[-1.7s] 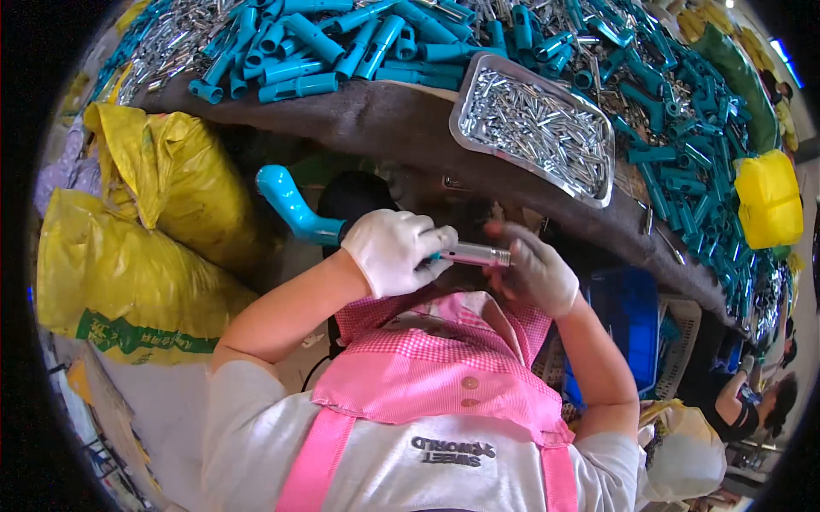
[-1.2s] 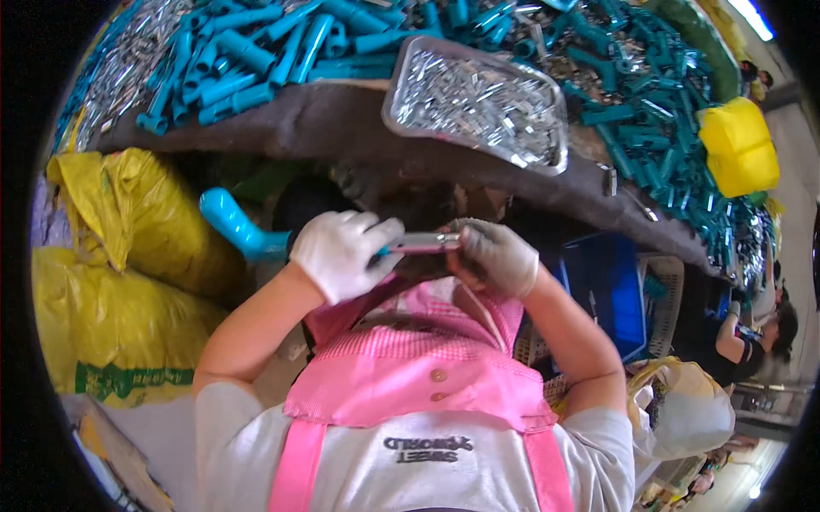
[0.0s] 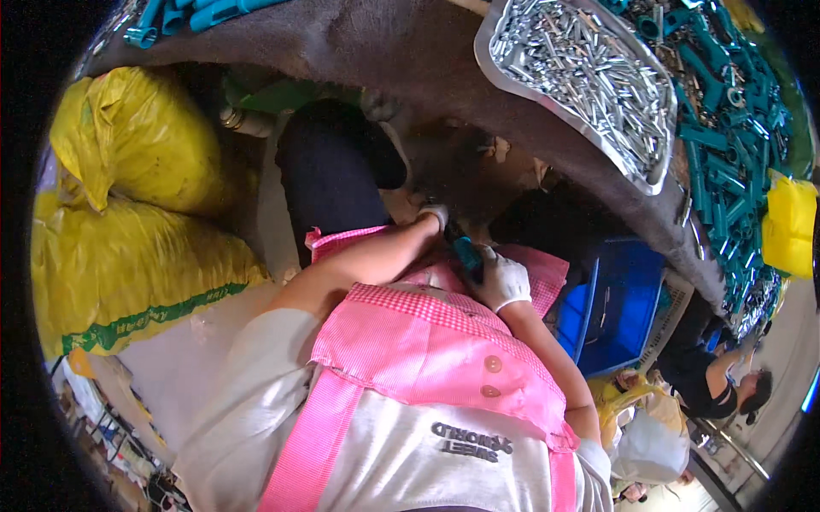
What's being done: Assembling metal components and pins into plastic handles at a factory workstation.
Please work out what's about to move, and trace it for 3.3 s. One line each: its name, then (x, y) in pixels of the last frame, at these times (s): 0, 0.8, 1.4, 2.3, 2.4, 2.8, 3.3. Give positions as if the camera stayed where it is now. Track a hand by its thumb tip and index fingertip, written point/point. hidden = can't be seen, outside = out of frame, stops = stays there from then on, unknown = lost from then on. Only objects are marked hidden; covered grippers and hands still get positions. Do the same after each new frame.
teal pistol-grip tool assembly: (464, 251) (429, 205) hidden (578, 447) (562, 461) (426, 442) (393, 389)
left hand: (498, 186)/(493, 185) (423, 203)/(427, 203) (467, 179)/(449, 181) (407, 159)/(415, 156) (404, 159)/(412, 157) (409, 93)/(412, 103) (425, 81)/(429, 77)
right hand: (464, 271)/(480, 247) (451, 216)/(454, 217) (455, 224)/(457, 224) (554, 487)/(574, 474) (539, 501)/(557, 489) (423, 443)/(416, 441) (372, 387)/(364, 386)

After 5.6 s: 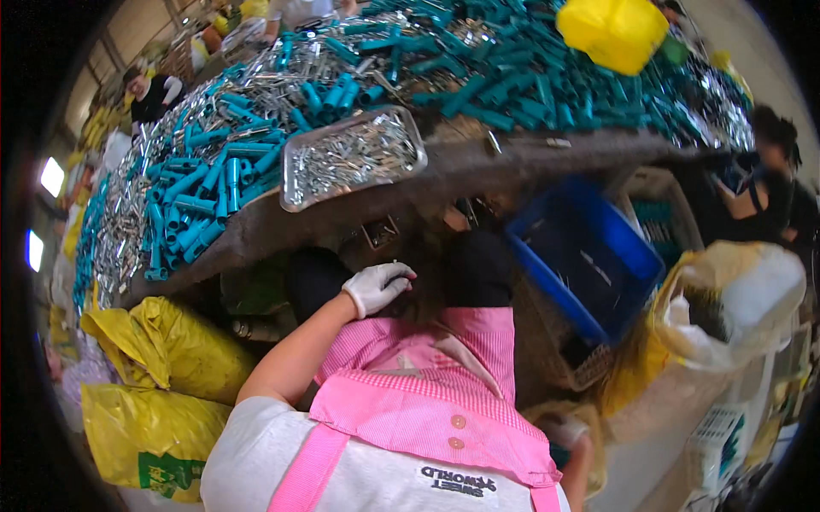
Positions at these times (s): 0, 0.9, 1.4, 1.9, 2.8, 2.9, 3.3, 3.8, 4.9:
slotted metal tube: hidden (415, 61) (438, 80) (372, 158) (389, 212) (396, 217) (404, 222) (408, 214) (447, 256)
thin metal plunger rod: hidden hidden hidden (413, 165) (417, 229) (432, 234) (429, 230) (432, 253) hidden
left hand: (405, 283)/(410, 277) (353, 116)/(358, 110) (359, 107)/(360, 102) (354, 155)/(360, 149) (377, 199)/(384, 195) (378, 200)/(387, 197) (382, 205)/(397, 205) (390, 196)/(403, 190) (444, 243)/(451, 245)
right hand: (539, 426)/(541, 419) (416, 73)/(425, 65) (445, 99)/(446, 90) (408, 173)/(396, 150) (424, 230)/(417, 216) (435, 209)/(429, 198) (434, 215)/(430, 199) (427, 233)/(425, 229) (550, 242)/(546, 236)

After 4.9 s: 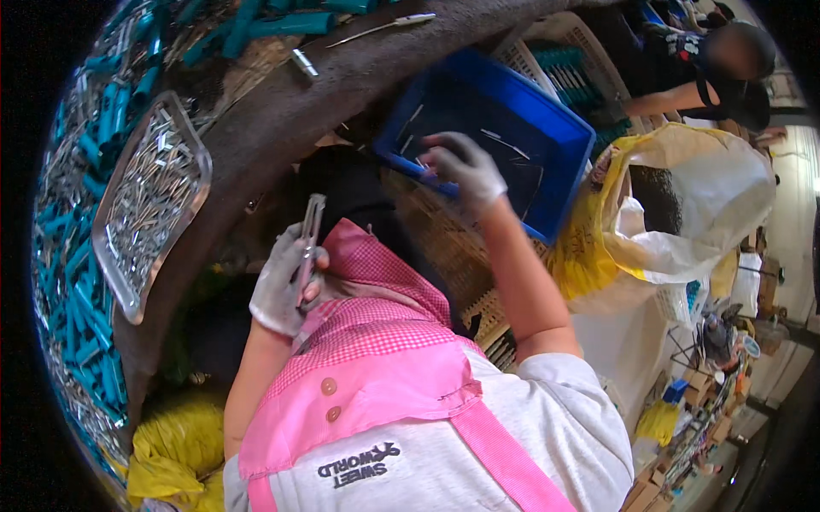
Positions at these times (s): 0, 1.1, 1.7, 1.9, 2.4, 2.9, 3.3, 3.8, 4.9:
slotted metal tube: (309, 248) (310, 248) (317, 248) (308, 258) (288, 285) (270, 309) (274, 313) (280, 315) (298, 318)
thin metal plunger rod: hidden hidden hidden (514, 176) (361, 187) (302, 245) (311, 252) (313, 261) (310, 278)
left hand: (296, 239)/(308, 226) (298, 241)/(309, 238) (303, 240)/(314, 234) (295, 251)/(306, 243) (272, 283)/(287, 261) (261, 314)/(274, 290) (266, 316)/(281, 293) (271, 320)/(291, 298) (294, 318)/(310, 295)
right hand: (437, 151)/(430, 141) (519, 206)/(524, 203) (510, 214)/(519, 215) (500, 186)/(506, 182) (398, 217)/(394, 200) (311, 254)/(298, 238) (321, 261)/(303, 249) (322, 270)/(309, 257) (308, 286)/(302, 272)

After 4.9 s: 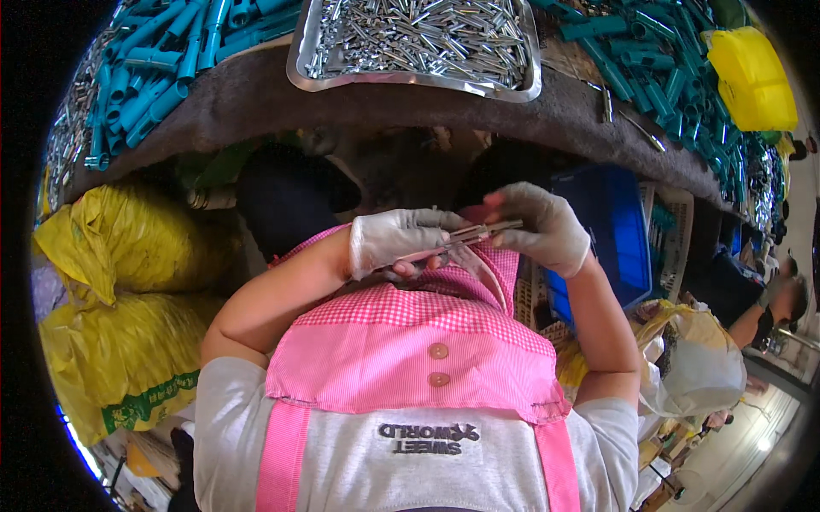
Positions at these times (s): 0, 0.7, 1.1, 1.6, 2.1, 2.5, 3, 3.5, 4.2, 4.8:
slotted metal tube: (442, 244) (435, 221) (385, 188) (397, 147) (415, 187) (428, 189) (416, 153) (410, 192) (397, 207) (389, 208)
dark coil spring: hidden hidden (538, 19) (560, 51) (472, 163) (483, 168) (467, 117) (470, 171) hidden hidden
teal plastic sleeve: (592, 28) (592, 28) (592, 28) (592, 28) (592, 28) (592, 28) (595, 54) (534, 148) (470, 184) (446, 185)
left hand: (447, 243)/(465, 236) (437, 207)/(448, 205) (376, 179)/(395, 166) (384, 138)/(402, 130) (405, 191)/(416, 179) (416, 188)/(423, 179) (400, 146)/(408, 152) (395, 181)/(414, 182) (400, 202)/(419, 192) (394, 186)/(415, 191)
right hand: (496, 232)/(493, 218) (484, 194)/(470, 190) (555, 43)/(560, 22) (549, 56)/(532, 27) (503, 164)/(469, 140) (504, 116)/(486, 99) (603, 51)/(633, 29) (555, 138)/(565, 110) (492, 181)/(489, 161) (475, 138)/(450, 162)

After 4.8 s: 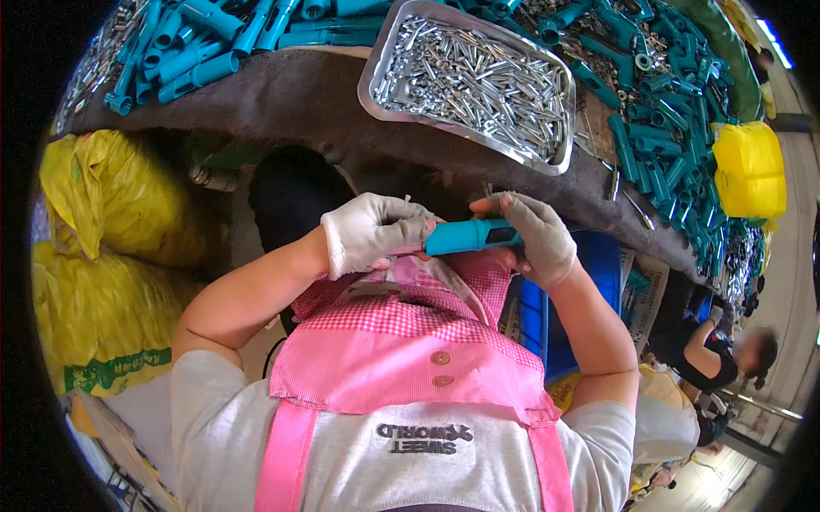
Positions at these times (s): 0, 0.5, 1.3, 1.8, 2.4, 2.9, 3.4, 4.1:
slotted metal tube: (416, 243) (460, 243) (437, 164) (456, 181) (454, 196) hidden hidden (341, 247)
teal plastic sleeve: (474, 236) (436, 245) (424, 170) (444, 179) (443, 192) (438, 192) (476, 203) (346, 151)
left hand: (427, 225)/(440, 232) (441, 223)/(440, 239) (406, 163)/(424, 186) (428, 194)/(437, 181) (428, 205)/(441, 186) (421, 211)/(429, 195) (439, 254)/(450, 193) (334, 146)/(373, 160)
right hand: (508, 200)/(478, 214) (475, 194)/(450, 202) (520, 136)/(516, 120) (458, 211)/(460, 201) (461, 204)/(451, 179) (449, 206)/(441, 187) (473, 207)/(475, 192) (458, 83)/(462, 71)

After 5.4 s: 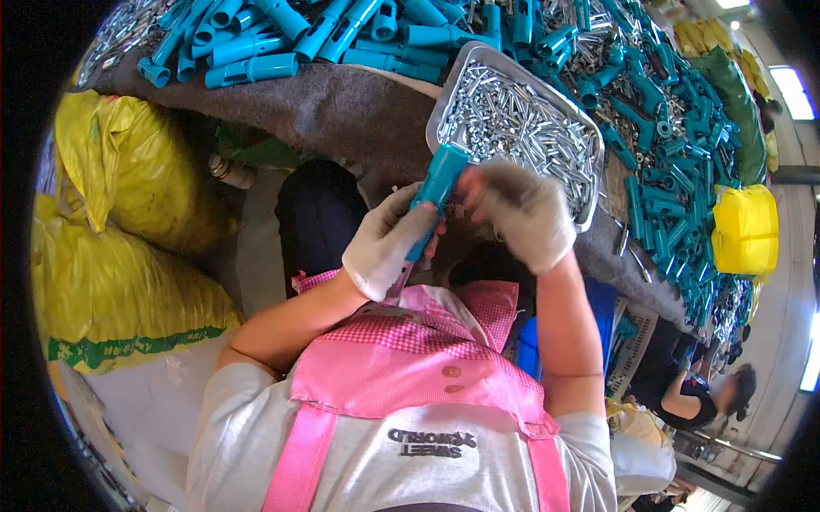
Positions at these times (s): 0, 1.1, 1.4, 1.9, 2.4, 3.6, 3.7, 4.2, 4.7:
slotted metal tube: (398, 279) (393, 303) (389, 297) (395, 272) (402, 247) (410, 267) (339, 212) hidden hidden
teal plastic sleeve: (433, 198) (445, 221) (444, 222) (423, 199) (407, 183) (413, 159) (310, 103) (186, 48) outside
heap of teal plastic sleeves: (269, 28) (269, 28) (269, 28) (269, 28) (269, 28) (269, 28) (269, 28) outside outside
left hand: (433, 210)/(438, 198) (437, 205)/(475, 223) (436, 209)/(468, 233) (408, 219)/(432, 192) (383, 188)/(423, 174) (382, 140)/(426, 151) (286, 99)/(325, 101) (183, 45)/(191, 52) outside
right hand: (470, 191)/(467, 179) (467, 233)/(463, 214) (467, 229)/(460, 217) (399, 267)/(396, 253) (380, 260)/(401, 235) (420, 296)/(421, 275) (440, 274)/(440, 251) (253, 78)/(217, 49) outside

